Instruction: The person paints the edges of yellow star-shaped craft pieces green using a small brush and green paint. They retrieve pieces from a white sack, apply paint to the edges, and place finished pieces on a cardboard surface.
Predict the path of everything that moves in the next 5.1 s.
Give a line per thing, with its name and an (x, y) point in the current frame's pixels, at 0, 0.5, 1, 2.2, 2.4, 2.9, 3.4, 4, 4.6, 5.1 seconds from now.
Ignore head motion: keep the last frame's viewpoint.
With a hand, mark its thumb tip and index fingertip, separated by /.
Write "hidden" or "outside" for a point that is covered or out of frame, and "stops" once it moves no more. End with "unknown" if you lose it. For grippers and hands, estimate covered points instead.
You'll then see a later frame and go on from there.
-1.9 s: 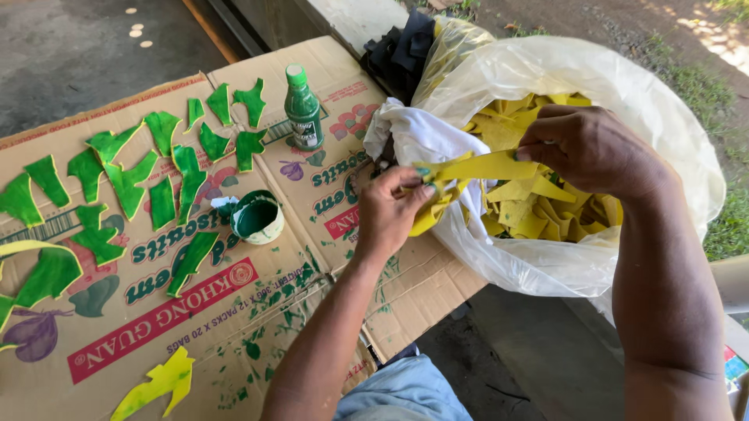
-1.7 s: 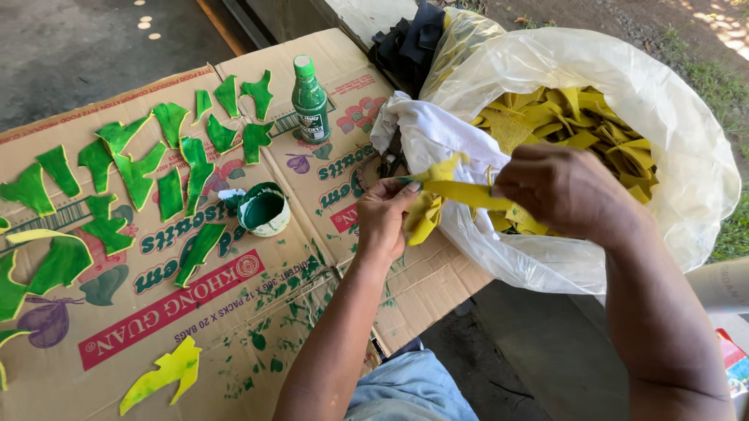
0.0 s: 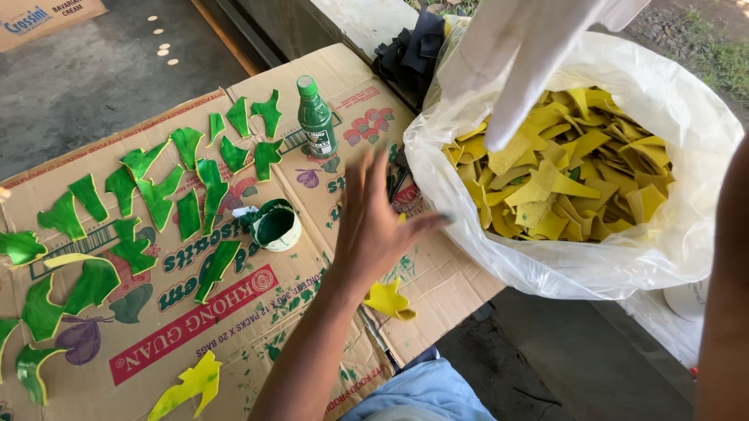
white cloth: hidden (430, 168) (391, 58) (362, 102) stops
yellow many-pointed star piece: (389, 301) (389, 301) (389, 301) (402, 318) (398, 314) (396, 321) (398, 315) (409, 298) (395, 306) (372, 313)
small stained white rag: hidden (578, 210) hidden (387, 284) (392, 284) (404, 283) (415, 282) (415, 274) (415, 266) (385, 249)
left hand: (447, 221)/(384, 145) (421, 128)/(429, 117) (358, 231)/(339, 207) (400, 327)/(390, 303) (398, 328)/(390, 305) (396, 331)/(387, 308) (398, 322)/(381, 287) (392, 311)/(370, 321) (389, 311)/(386, 294) (377, 306)/(361, 298)

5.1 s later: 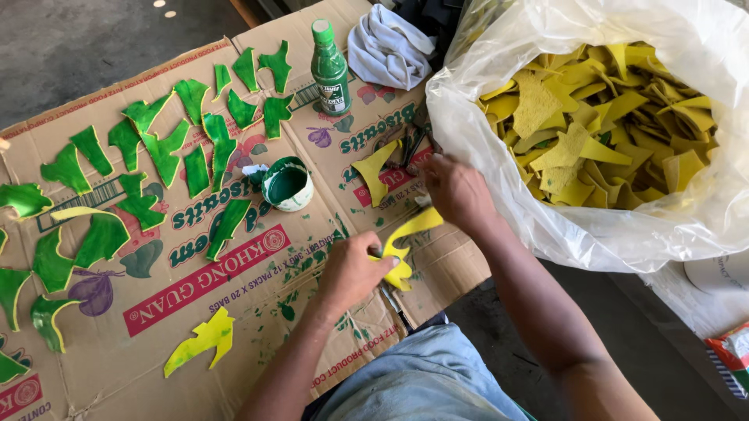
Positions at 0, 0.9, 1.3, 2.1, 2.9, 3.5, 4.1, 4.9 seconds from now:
yellow many-pointed star piece: (394, 264) (365, 271) (368, 253) (418, 223) (415, 184) (400, 258) (373, 223) (400, 219)
large dark scissors: (414, 140) (415, 97) (451, 63) (455, 227) (491, 172) (423, 114) (412, 115) (417, 127)
left hand: (397, 260)/(380, 252) (364, 257)/(356, 252) (364, 238)/(364, 236) (406, 204)/(404, 189) (407, 236)/(403, 189) (386, 293)/(390, 259) (372, 243)/(371, 231) (381, 248)/(386, 213)
right hand: (429, 172)/(426, 165) (406, 132)/(420, 79) (428, 89)/(419, 71) (443, 240)/(433, 247) (449, 194)/(459, 174) (427, 145)/(434, 113) (429, 132)/(428, 131) (423, 215)/(411, 200)

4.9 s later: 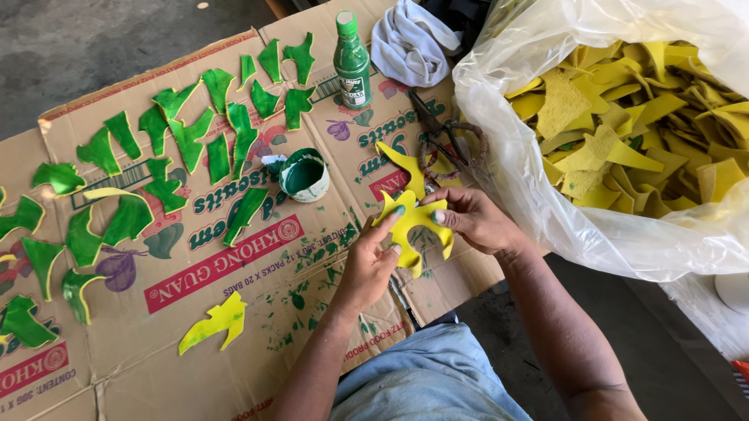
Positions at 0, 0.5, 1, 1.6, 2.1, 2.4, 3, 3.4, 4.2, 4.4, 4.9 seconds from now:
yellow many-pointed star piece: (414, 221) (406, 208) (397, 249) (411, 235) (411, 237) (415, 230) (425, 247) (396, 149) stops
yellow tapered strip: (446, 175) (446, 175) (446, 175) (446, 175) (446, 175) (446, 175) (446, 175) (447, 192) (448, 225) (432, 232) (414, 237)
small stained white rag: (419, 199) (419, 199) (419, 199) (420, 206) (418, 209) (448, 204) hidden hidden (478, 251) (481, 243) (450, 231)
left hand: (394, 249)/(401, 214) (406, 257)/(392, 200) (390, 257)/(388, 234) (397, 237)/(381, 212) (397, 233)/(391, 213) (401, 228)/(395, 206) (427, 261)/(420, 234) (411, 178)/(390, 146) (447, 234)/(441, 217) (430, 245)/(417, 219) (420, 273)/(412, 262)
right hand: (438, 219)/(427, 203) (435, 214)/(428, 196) (421, 247)/(423, 235) (436, 207)/(447, 204) (435, 217)/(439, 207) (455, 203)/(459, 195) (458, 244)/(449, 232) (460, 190)/(466, 179) (468, 247)/(466, 240) (478, 238)/(475, 230) (428, 220)/(427, 215)

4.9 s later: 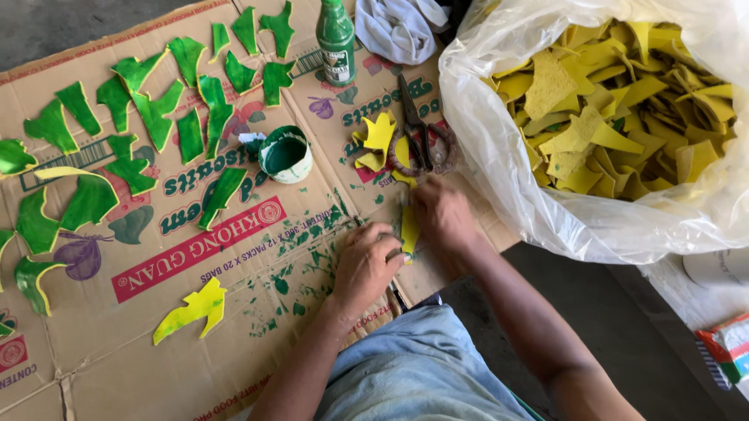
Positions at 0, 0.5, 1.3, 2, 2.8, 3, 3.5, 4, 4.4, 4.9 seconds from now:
yellow tapered strip: (408, 228) (409, 230) (401, 227) (386, 238) (411, 234) (416, 235) (420, 234) (425, 225) (423, 232) (448, 211)
small stained white rag: (437, 218) (407, 207) (383, 277) (420, 234) (459, 189) (420, 208) (382, 284) (404, 240) (464, 181) (477, 188)
left hand: (405, 260)/(397, 248) (396, 234)/(396, 230) (397, 196)/(421, 195) (383, 264)/(374, 257) (384, 260)/(375, 253) (397, 237)/(396, 230) (413, 207)/(431, 208) (399, 261)/(391, 251) (401, 255)/(392, 250) (404, 255)/(406, 254)
right hand: (413, 206)/(412, 201) (425, 208)/(415, 198) (405, 282)/(405, 279) (399, 232)/(390, 222) (464, 198)/(462, 191) (430, 221)/(426, 210) (395, 301)/(391, 297) (410, 258)/(406, 245) (467, 192)/(464, 188) (484, 186)/(485, 178)

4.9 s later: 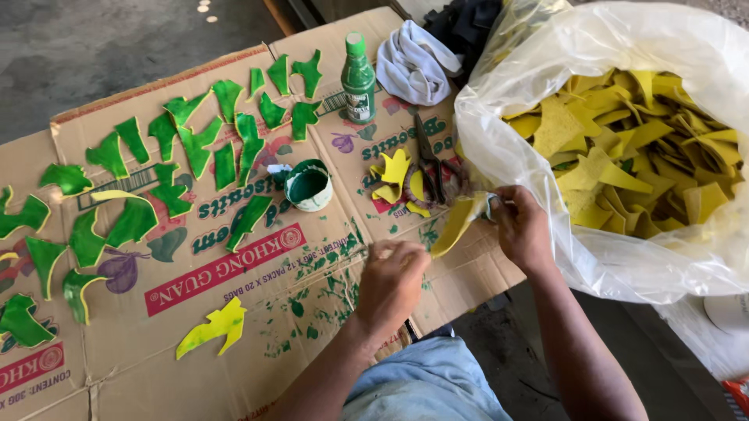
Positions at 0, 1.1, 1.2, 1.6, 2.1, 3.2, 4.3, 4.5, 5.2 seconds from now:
yellow three-pointed piece: (414, 191) (413, 177) (426, 190) (454, 238) (432, 253) (448, 249) (460, 253) stops
yellow tapered strip: (458, 222) (256, 267) stops
small stained white rag: (488, 206) hidden hidden (460, 200) (431, 244) (468, 242) (451, 231) (457, 220) (442, 230)
left hand: (417, 266)/(418, 265) (431, 198)/(422, 189) (420, 193)/(416, 186) (443, 285)/(439, 275) (422, 241)/(427, 228) (435, 243)/(435, 225) (447, 219)/(441, 217) (460, 242)/(454, 236) (438, 228)/(439, 219)
right hand: (494, 204)/(495, 196) (431, 182)/(432, 172) (433, 174)/(436, 165) (459, 205)/(454, 192) (441, 261)/(432, 245) (478, 244)/(474, 234) (464, 243)/(462, 238) (469, 213)/(476, 210) (453, 247)/(454, 231)

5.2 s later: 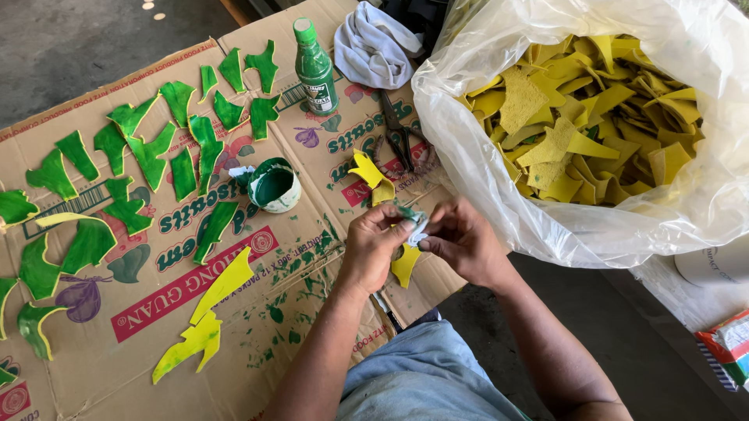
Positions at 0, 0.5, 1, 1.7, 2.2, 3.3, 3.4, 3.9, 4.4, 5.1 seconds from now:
yellow three-pointed piece: (405, 264) (405, 264) (391, 244) (400, 253) (404, 252) (374, 240) (377, 244) (383, 256) (388, 245) (395, 245)
small stained white rag: (414, 228) (407, 234) (401, 266) hidden hidden (423, 180) (419, 193) hidden hidden (416, 292)
left hand: (410, 227)/(410, 217) (405, 230)/(399, 220) (386, 277)/(392, 267) (390, 280)/(396, 268) (423, 212)/(416, 191) (401, 265)/(396, 258) (398, 254)/(392, 244) (383, 247)/(382, 227) (389, 232)/(381, 220) (392, 230)/(386, 216)
right hand: (426, 244)/(426, 228) (417, 246)/(412, 232) (415, 268)/(406, 255) (425, 207)/(419, 195) (421, 279)/(413, 265) (420, 184)/(416, 174) (422, 197)/(416, 187) (416, 246)/(404, 242) (417, 246)/(407, 239) (420, 280)/(411, 277)

